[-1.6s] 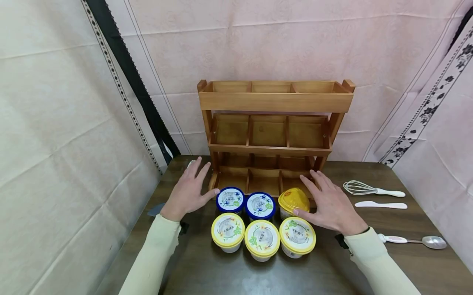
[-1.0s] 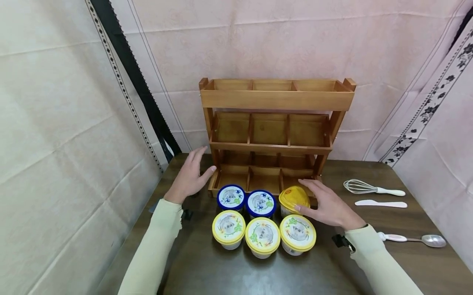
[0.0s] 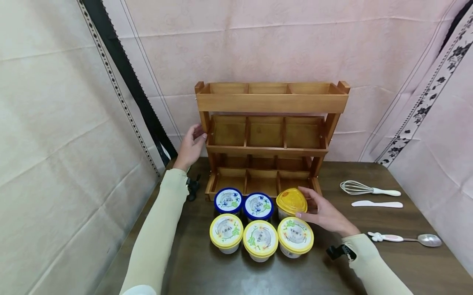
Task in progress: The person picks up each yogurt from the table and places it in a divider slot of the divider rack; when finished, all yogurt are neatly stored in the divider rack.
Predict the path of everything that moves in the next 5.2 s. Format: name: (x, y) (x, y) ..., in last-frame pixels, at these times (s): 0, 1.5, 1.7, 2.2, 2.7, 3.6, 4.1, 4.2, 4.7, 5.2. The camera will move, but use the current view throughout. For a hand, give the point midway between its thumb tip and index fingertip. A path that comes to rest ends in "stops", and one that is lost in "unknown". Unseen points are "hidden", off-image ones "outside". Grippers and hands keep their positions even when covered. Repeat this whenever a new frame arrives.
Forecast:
yogurt cup with solid yellow lid: (291, 203) (292, 199) (293, 195) (297, 182) (301, 168) (299, 175) (297, 178) stops
right hand: (295, 202) (293, 197) (295, 192) (300, 178) (304, 165) (301, 175) (299, 175) (299, 175) (299, 177) (304, 173)

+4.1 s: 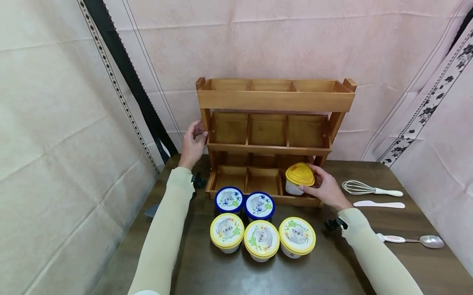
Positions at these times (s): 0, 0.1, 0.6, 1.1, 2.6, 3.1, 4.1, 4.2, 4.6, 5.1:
yogurt cup with yellow-rimmed lid: (297, 238) (297, 238) (297, 238) (297, 238) (297, 238) (297, 237) (301, 226) (301, 222) (298, 204) (290, 189)
right hand: (302, 175) (302, 175) (301, 177) (306, 173) (298, 209) (298, 229) (303, 221) (303, 218) (301, 203) (292, 188)

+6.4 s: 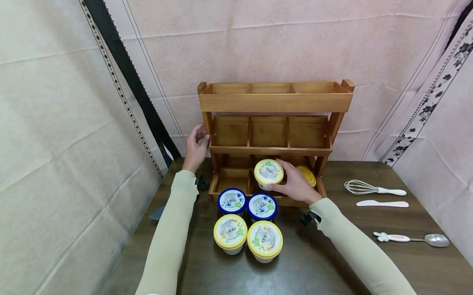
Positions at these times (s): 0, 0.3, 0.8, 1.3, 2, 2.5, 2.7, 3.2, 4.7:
yogurt cup with yellow-rimmed lid: (268, 174) (265, 175) (264, 180) (265, 181) stops
right hand: (270, 173) (267, 174) (266, 177) (266, 178) (270, 182) (272, 194) (274, 201) (277, 218) (269, 238)

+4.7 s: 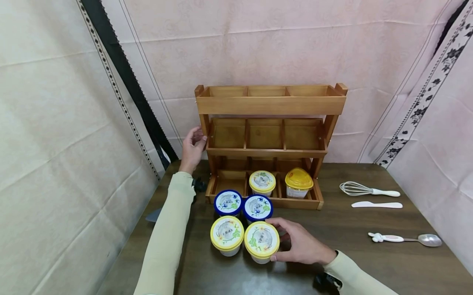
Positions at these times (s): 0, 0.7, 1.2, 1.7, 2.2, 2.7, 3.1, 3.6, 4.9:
yogurt cup with yellow-rimmed lid: (262, 242) (264, 238) (267, 226) (261, 211) (250, 193) (239, 180) (235, 174) (229, 172) (223, 181)
right hand: (265, 239) (269, 235) (273, 223) (267, 209) (255, 193) (245, 179) (239, 172) (234, 170) (229, 179)

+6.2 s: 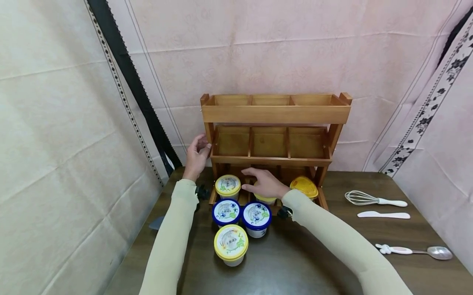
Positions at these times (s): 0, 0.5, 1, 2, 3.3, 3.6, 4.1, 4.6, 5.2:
yogurt cup with blue-rimmed lid: (256, 219) (256, 219) (256, 219) (257, 219) (258, 214) (261, 207) (273, 190) (289, 167) (308, 148)
right hand: (240, 180) (245, 180) (253, 190) (260, 211) (260, 211) (264, 204) (276, 187) (294, 164) (313, 145)

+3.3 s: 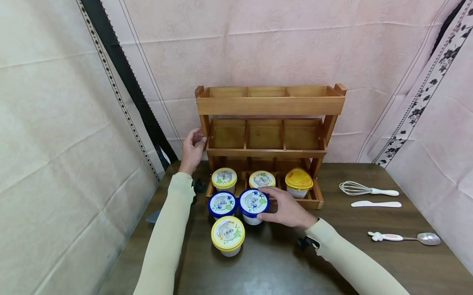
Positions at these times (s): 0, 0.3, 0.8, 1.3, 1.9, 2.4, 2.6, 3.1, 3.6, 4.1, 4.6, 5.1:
yogurt cup with blue-rimmed lid: (253, 206) (257, 198) (268, 181) (285, 159) (303, 140) (305, 131) (304, 132) stops
right hand: (256, 203) (260, 196) (272, 179) (290, 157) (308, 137) (310, 128) (309, 131) (307, 135) (308, 137) (308, 151) (292, 166) (266, 184)

